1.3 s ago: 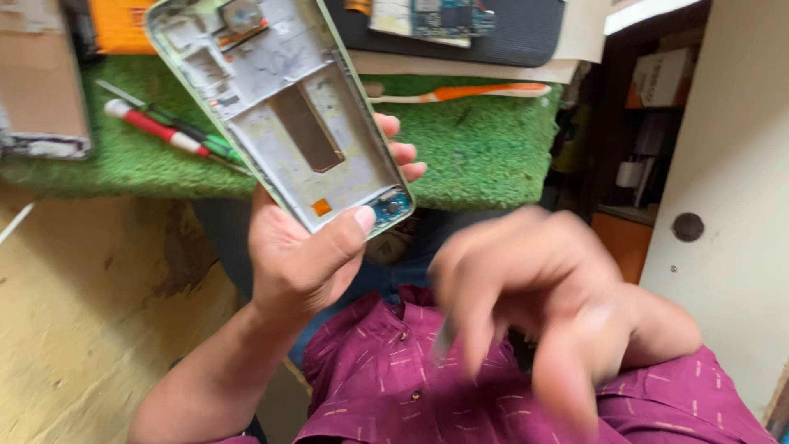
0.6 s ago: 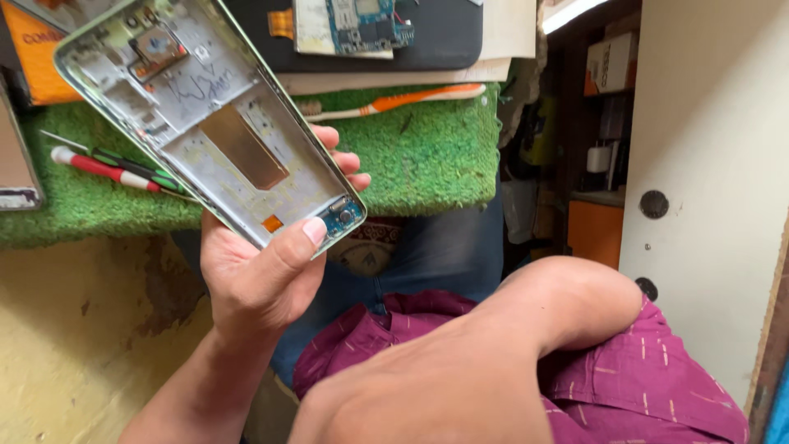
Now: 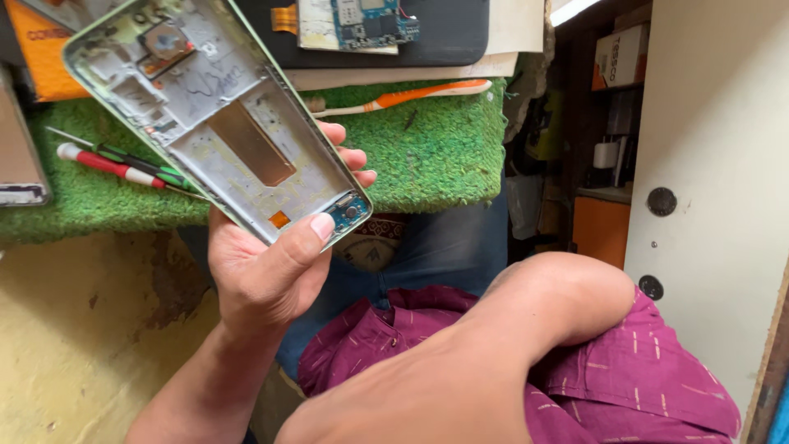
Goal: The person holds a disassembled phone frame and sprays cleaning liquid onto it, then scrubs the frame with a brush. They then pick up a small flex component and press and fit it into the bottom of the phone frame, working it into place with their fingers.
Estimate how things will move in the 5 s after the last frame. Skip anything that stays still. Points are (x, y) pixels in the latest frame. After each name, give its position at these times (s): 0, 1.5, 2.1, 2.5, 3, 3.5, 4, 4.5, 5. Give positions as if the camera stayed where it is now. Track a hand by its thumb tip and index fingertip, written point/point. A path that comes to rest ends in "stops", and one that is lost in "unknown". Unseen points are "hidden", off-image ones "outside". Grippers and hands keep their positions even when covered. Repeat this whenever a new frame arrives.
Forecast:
disassembled phone frame: (219, 117) (269, 127) (269, 127) (268, 126) (263, 129) (284, 132) (290, 131) (277, 128) (265, 140)
blue-handled metal pry tool: hidden (421, 186) (421, 185) (419, 189) (416, 191) (409, 193) (403, 196) (396, 198) (406, 208)
left hand: (323, 221)/(300, 129) (340, 221)/(321, 144) (345, 222)/(322, 147) (345, 221)/(322, 151) (341, 222)/(322, 154) (334, 211)/(329, 153) (335, 208)/(320, 144) (325, 208)/(322, 135) (340, 231)/(318, 159)
right hand: (337, 415)/(319, 414) (398, 189)/(397, 179) (394, 188)/(403, 180) (392, 190)/(406, 184) (389, 190)/(405, 186) (392, 200)/(406, 195) (394, 206)/(408, 200) (398, 186)/(407, 187) (402, 200)/(416, 201)

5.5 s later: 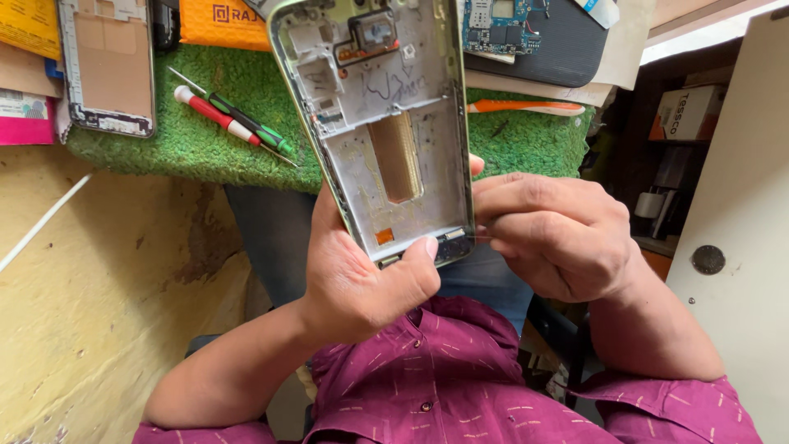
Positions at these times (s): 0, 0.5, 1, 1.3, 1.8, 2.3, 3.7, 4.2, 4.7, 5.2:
disassembled phone frame: (382, 130) (406, 144) (406, 133) (413, 113) (421, 106) (424, 108) (429, 87) (404, 89) (428, 82) (444, 81)
blue-handled metal pry tool: (481, 237) (497, 261) (492, 250) (492, 236) (495, 211) (479, 218) (515, 186) (493, 189) (524, 184) (537, 187)
left hand: (428, 246)/(427, 166) (440, 265)/(441, 187) (442, 254)/(426, 157) (441, 236)/(404, 133) (450, 223)/(392, 105) (441, 229)/(382, 102) (454, 206)/(379, 78) (455, 185)/(389, 102) (480, 183)/(411, 104) (495, 193)/(425, 100)
right hand: (490, 227)/(493, 226) (512, 254)/(514, 247) (499, 245)/(512, 241) (498, 225)/(510, 225) (489, 207)/(501, 193) (490, 216)/(491, 205) (518, 187)/(533, 174) (466, 183)/(468, 178) (489, 175)/(490, 174) (502, 178)/(505, 178)

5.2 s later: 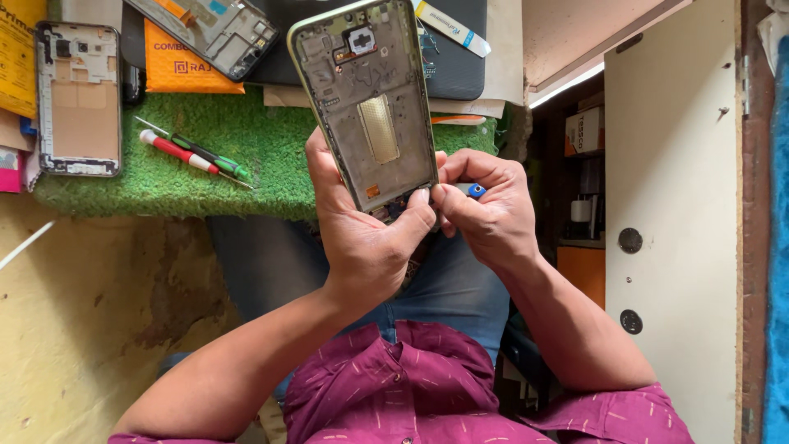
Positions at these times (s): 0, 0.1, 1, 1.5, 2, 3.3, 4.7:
disassembled phone frame: (369, 105) (369, 105) (374, 97) (381, 105) (393, 102) (411, 98) (394, 100)
blue-handled metal pry tool: (467, 190) (470, 192) (471, 182) (471, 188) (478, 192) (489, 196) (478, 189)
left hand: (427, 191)/(356, 122) (430, 191)/(359, 120) (420, 186)/(365, 111) (427, 194)/(369, 117) (424, 193)/(365, 110) (420, 202)/(391, 112) (396, 204)/(367, 113)
right hand: (437, 187)/(440, 187) (436, 188)/(441, 189) (446, 177)/(443, 177) (442, 186)/(447, 188) (448, 188)/(454, 191) (449, 189)/(467, 197) (439, 187)/(455, 188)

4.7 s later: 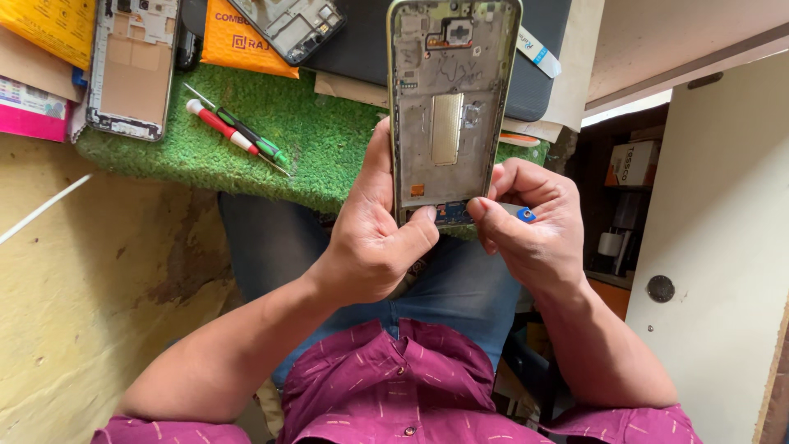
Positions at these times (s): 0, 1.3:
disassembled phone frame: (449, 109) (336, 95)
blue-handled metal pry tool: (515, 212) (426, 164)
left hand: (430, 215)/(417, 117) (364, 175)/(333, 93)
right hand: (475, 203)/(492, 207) (409, 191)/(409, 179)

